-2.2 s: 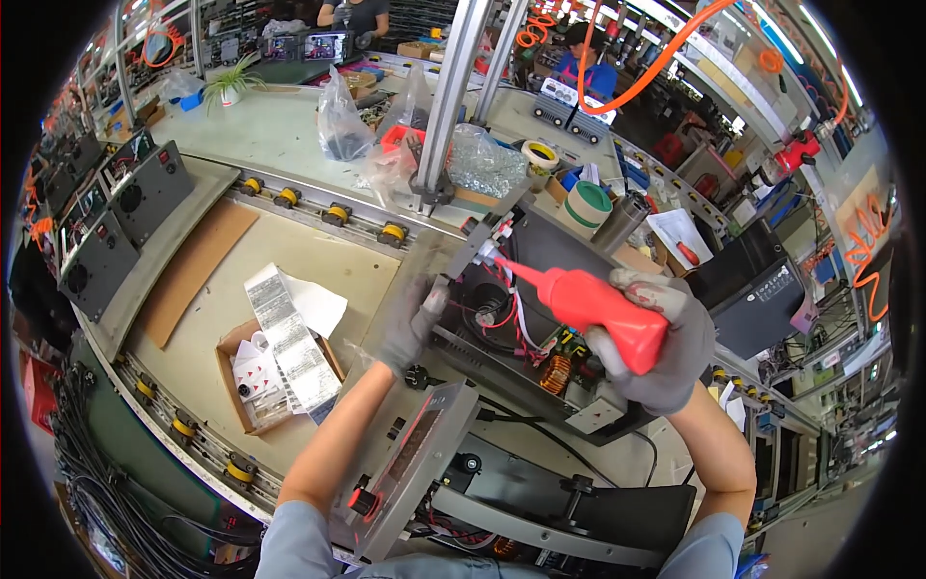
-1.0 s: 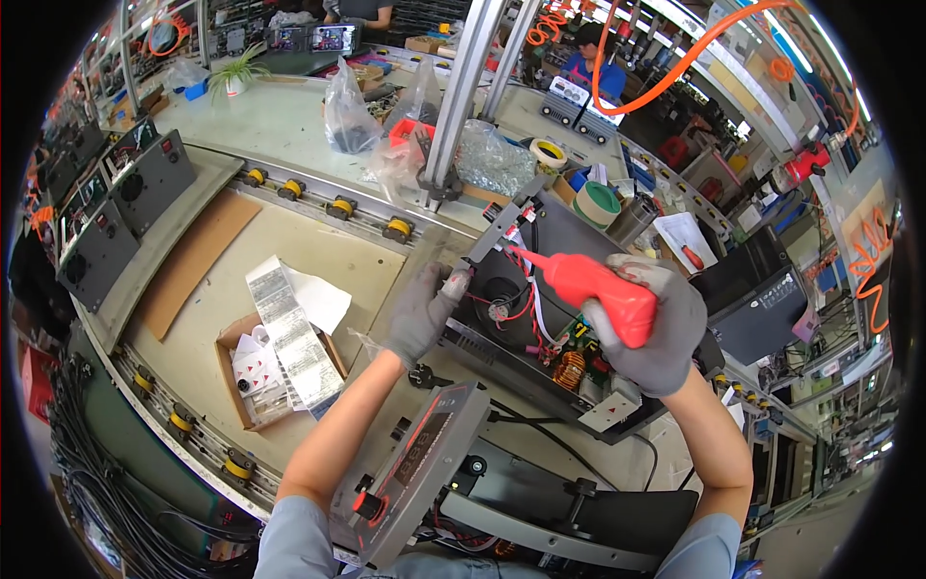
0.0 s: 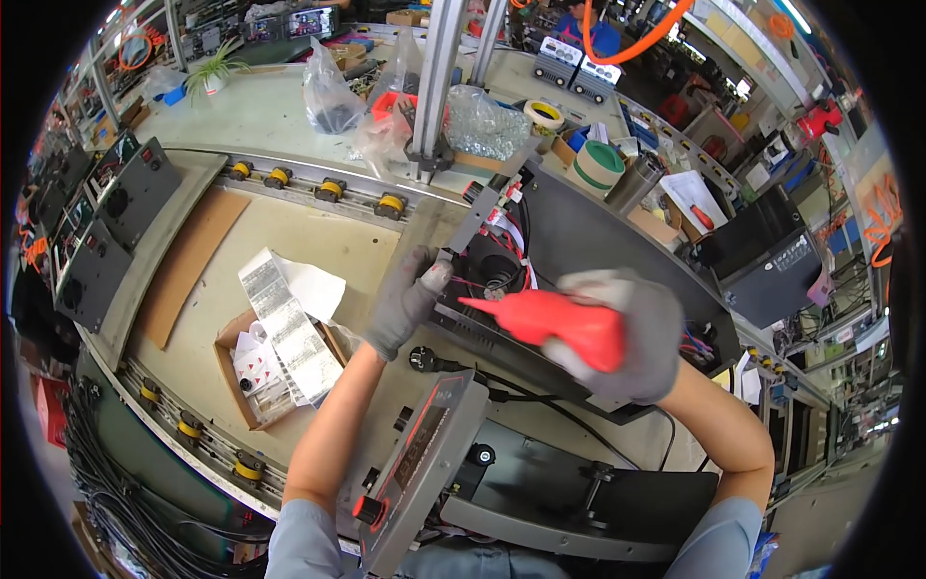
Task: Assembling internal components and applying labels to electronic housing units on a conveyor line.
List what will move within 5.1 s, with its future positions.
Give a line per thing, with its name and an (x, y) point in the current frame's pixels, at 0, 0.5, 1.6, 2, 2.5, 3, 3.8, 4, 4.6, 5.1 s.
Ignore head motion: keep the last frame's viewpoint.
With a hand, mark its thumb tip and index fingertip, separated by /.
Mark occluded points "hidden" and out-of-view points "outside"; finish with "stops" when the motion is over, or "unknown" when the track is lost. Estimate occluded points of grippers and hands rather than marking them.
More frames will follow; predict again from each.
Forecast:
red glue squeeze bottle: (557, 323) (498, 291) (741, 470) (770, 509) outside (495, 511) (548, 521) (787, 539) outside outside
gray open electronic housing unit: (572, 282) (584, 286) (606, 384) stops
gray open electronic housing unit: (521, 492) (521, 492) (564, 513) (535, 576) outside outside outside outside (558, 539) (532, 478)
left hand: (446, 271)/(442, 265) (444, 260)/(441, 260) (450, 508)/(404, 409) outside/(332, 542) outside/(332, 571) outside/(329, 578) outside/(331, 562) outside/(361, 534) (369, 578)/(350, 443) (349, 501)/(362, 443)
right hand: (543, 343)/(576, 295) (479, 304)/(507, 265) (769, 486)/(752, 457) (790, 524)/(780, 498) outside/(759, 535) (489, 522)/(522, 476) (538, 535)/(587, 481) unknown

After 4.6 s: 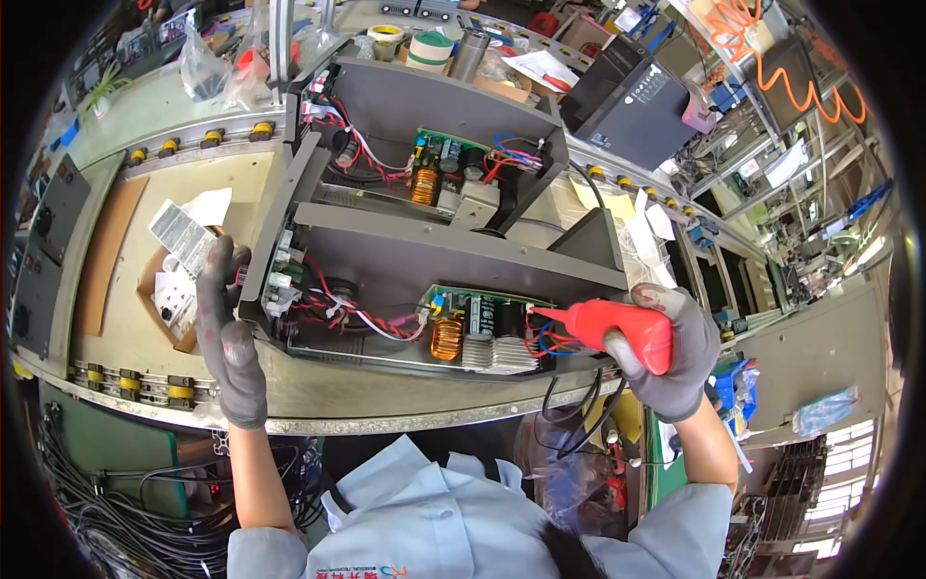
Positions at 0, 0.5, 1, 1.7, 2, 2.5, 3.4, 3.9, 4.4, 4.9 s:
red glue squeeze bottle: (615, 327) (599, 319) (421, 334) (403, 321) (397, 321) (443, 359) (447, 361) (364, 362) (414, 331) (401, 301)
gray open electronic housing unit: (434, 282) (419, 283) (377, 268) (365, 270) (366, 272) (380, 275) (401, 245) (426, 239) (434, 231) (440, 228)
left hand: (234, 336)/(226, 241) (250, 346)/(261, 305) (272, 340)/(277, 300) (285, 341)/(275, 299) (286, 336)/(276, 296) (289, 331)/(278, 296) (301, 289)/(289, 273) (281, 268)/(281, 265) (278, 275)/(282, 265) (275, 279)/(280, 265)
right hand: (608, 340)/(644, 295) (600, 323)/(635, 280) (420, 342)/(396, 296) (403, 329)/(379, 286) (396, 328)/(373, 289) (447, 367)/(412, 324) (455, 378)/(440, 345) (373, 381)/(381, 335) (406, 371)/(470, 318) (388, 332)/(444, 282)

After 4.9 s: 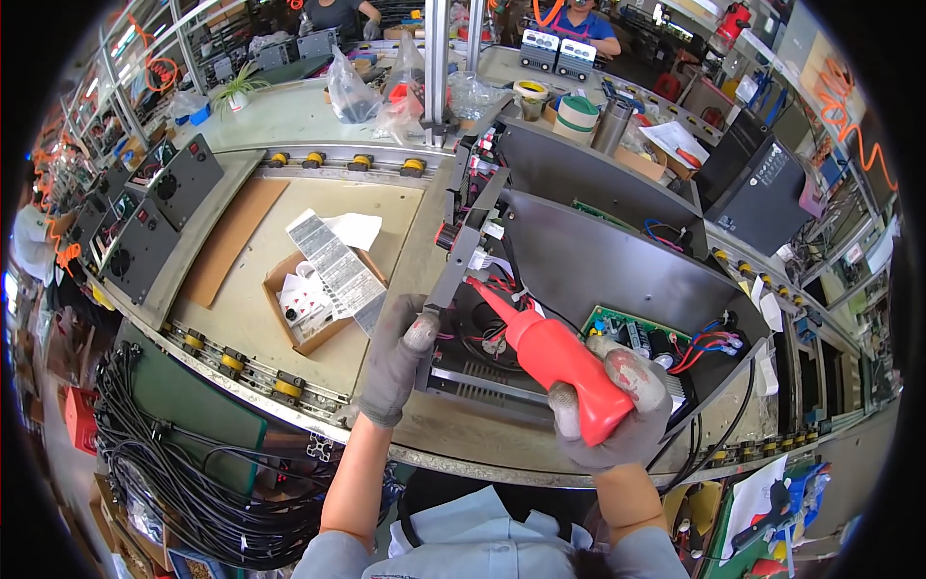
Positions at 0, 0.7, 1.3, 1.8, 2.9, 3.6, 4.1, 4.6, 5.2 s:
red glue squeeze bottle: (564, 369) (587, 369) (621, 396) (607, 451) (595, 408) (571, 404) (548, 380) (688, 430) (734, 462)
gray open electronic housing unit: (593, 304) (582, 306) (584, 314) (581, 360) (568, 351) (558, 362) (553, 355) (544, 355) (542, 354)
left hand: (435, 319)/(433, 304) (432, 324)/(432, 307) (434, 342)/(431, 322) (411, 406)/(416, 355) (409, 402)/(415, 356) (381, 408)/(382, 357) (378, 403)/(384, 363) (386, 377)/(344, 326) (416, 311)/(392, 241)
right hand: (542, 393)/(609, 361) (556, 413)/(642, 371) (622, 418)/(639, 421) (603, 491)/(675, 429) (575, 454)/(649, 384) (549, 427)/(617, 388) (530, 387)/(586, 358) (710, 458)/(733, 403) (764, 494)/(746, 440)

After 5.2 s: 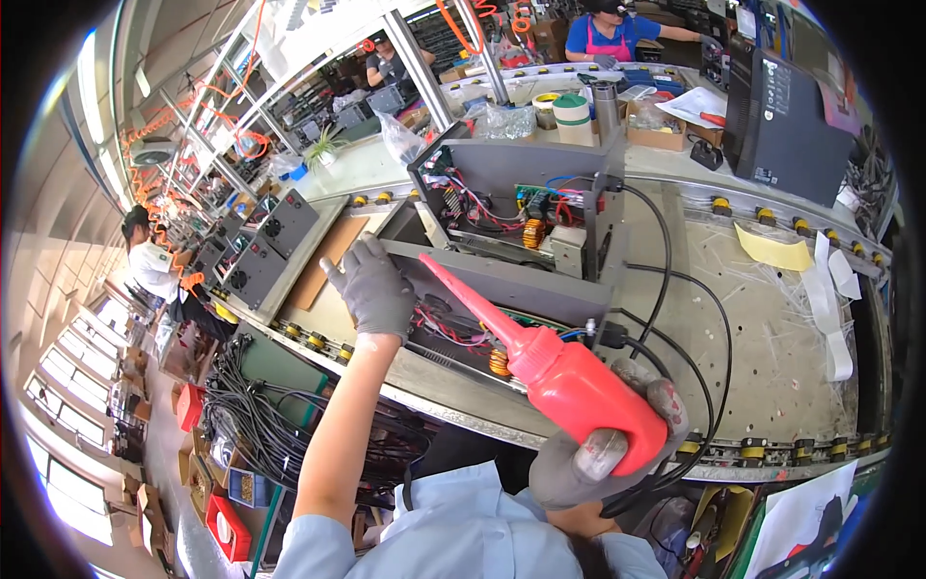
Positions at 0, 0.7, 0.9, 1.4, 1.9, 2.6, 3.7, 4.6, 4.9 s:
red glue squeeze bottle: (582, 394) (705, 370) (765, 490) (789, 544) (795, 530) (803, 510) stops
gray open electronic housing unit: (521, 203) (521, 203) (521, 203) (521, 203) (521, 203) (555, 192) (587, 241) (587, 241) (545, 224)
gray open electronic housing unit: (492, 311) (480, 315) (493, 319) (482, 313) (512, 326) (484, 276) (479, 200) (459, 173) (459, 173)
black power cord: (667, 261) (667, 261) (667, 261) (667, 261) (667, 261) (667, 261) (667, 261) (575, 369) (655, 349)
left hand: (395, 282)/(365, 238) (386, 273)/(349, 237) (413, 284)/(374, 232) (358, 303)/(370, 286) (402, 347)/(417, 340) (409, 250)/(429, 243) (403, 246)/(416, 238) (596, 299)/(585, 259) (615, 174)/(593, 134)
right hand: (611, 450)/(651, 384) (711, 427)/(722, 366) (738, 530)/(771, 466) (786, 529)/(800, 529) (809, 498)/(832, 503) (665, 180)/(644, 180) (668, 332)/(665, 331) (635, 428)/(646, 418) (642, 300)/(649, 290)

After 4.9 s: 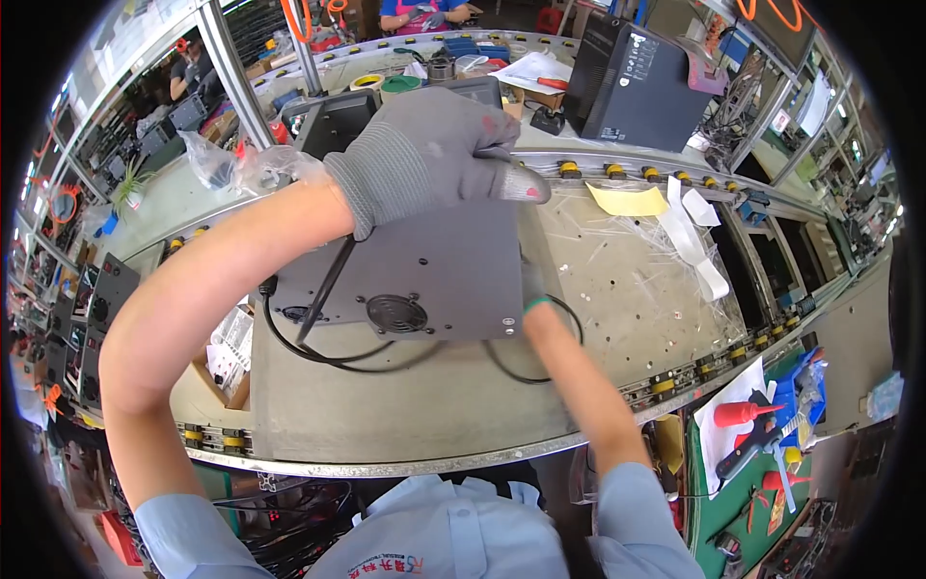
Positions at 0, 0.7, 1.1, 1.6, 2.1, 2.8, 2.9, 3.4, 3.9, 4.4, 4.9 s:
gray open electronic housing unit: (412, 246) (390, 223) (396, 279) (469, 238) (559, 215) (565, 227) stops
gray open electronic housing unit: (318, 130) (318, 130) (323, 233) (305, 276) (415, 238) stops
narrow strip of barcode labels: hidden hidden hidden hidden hidden hidden (228, 363) (336, 419) (576, 412) (616, 401) (642, 400)
black power cord: (557, 340) (668, 339) stops
flat gray conveyor pallet: (405, 369) (405, 369) (405, 369) (392, 373) (431, 340) (458, 356) stops
left hand: (530, 198)/(487, 144) (513, 336)/(491, 258) (271, 287)/(277, 274) (271, 365)/(301, 335) (397, 342)/(411, 344) (217, 340)/(215, 349) (210, 342)/(205, 350) (304, 382)/(313, 361) (548, 390)/(551, 351) (579, 425)/(586, 391) (635, 438)/(640, 382)
right hand: (502, 279)/(505, 266) (585, 308)/(581, 299) (494, 350)/(527, 318) (547, 325)/(564, 300) (647, 307)/(648, 274) (651, 312)/(646, 291) (648, 313)/(643, 295) (555, 442)/(565, 410) (582, 426)/(579, 426) (644, 403)/(632, 392) (656, 409)/(643, 422)

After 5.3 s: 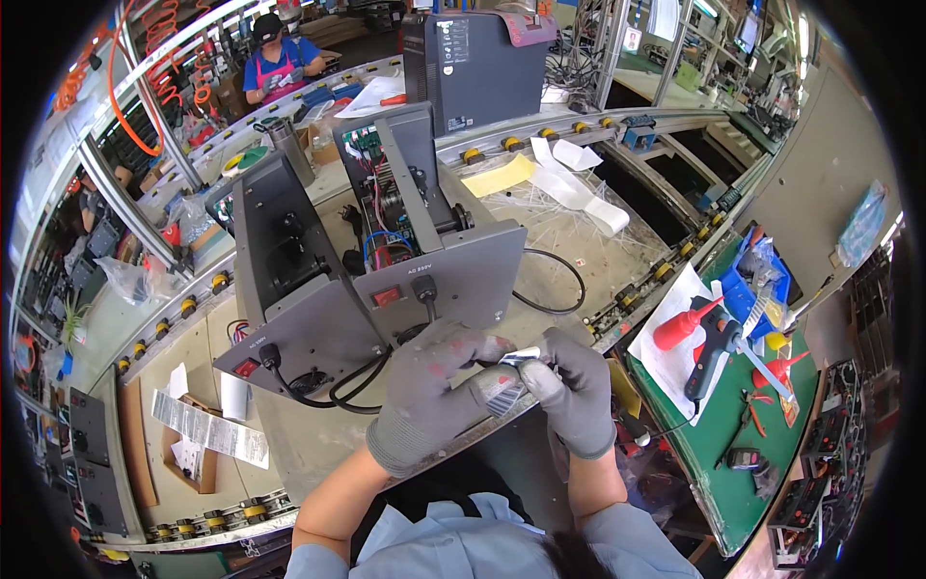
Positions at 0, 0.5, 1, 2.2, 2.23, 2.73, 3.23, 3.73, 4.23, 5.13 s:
narrow strip of barcode labels: (511, 384) (434, 377) (409, 343) (408, 351) (408, 352) (304, 407) (259, 427) (278, 408) (279, 414) (242, 459)
left hand: (512, 382)/(499, 350) (424, 370)/(405, 358) (345, 269)/(354, 248) (375, 271)/(376, 264) (378, 272)/(379, 264) (264, 389)/(269, 362) (239, 399)/(243, 394) (230, 353)/(239, 343) (221, 353)/(235, 345) (198, 424)/(184, 419)
right hand: (523, 371)/(532, 374) (436, 349)/(431, 335) (402, 285)/(405, 288) (403, 280)/(409, 293) (404, 280)/(410, 292) (297, 364)/(304, 353) (247, 388)/(246, 383) (266, 362)/(270, 362) (264, 360)/(270, 359) (234, 444)/(231, 436)

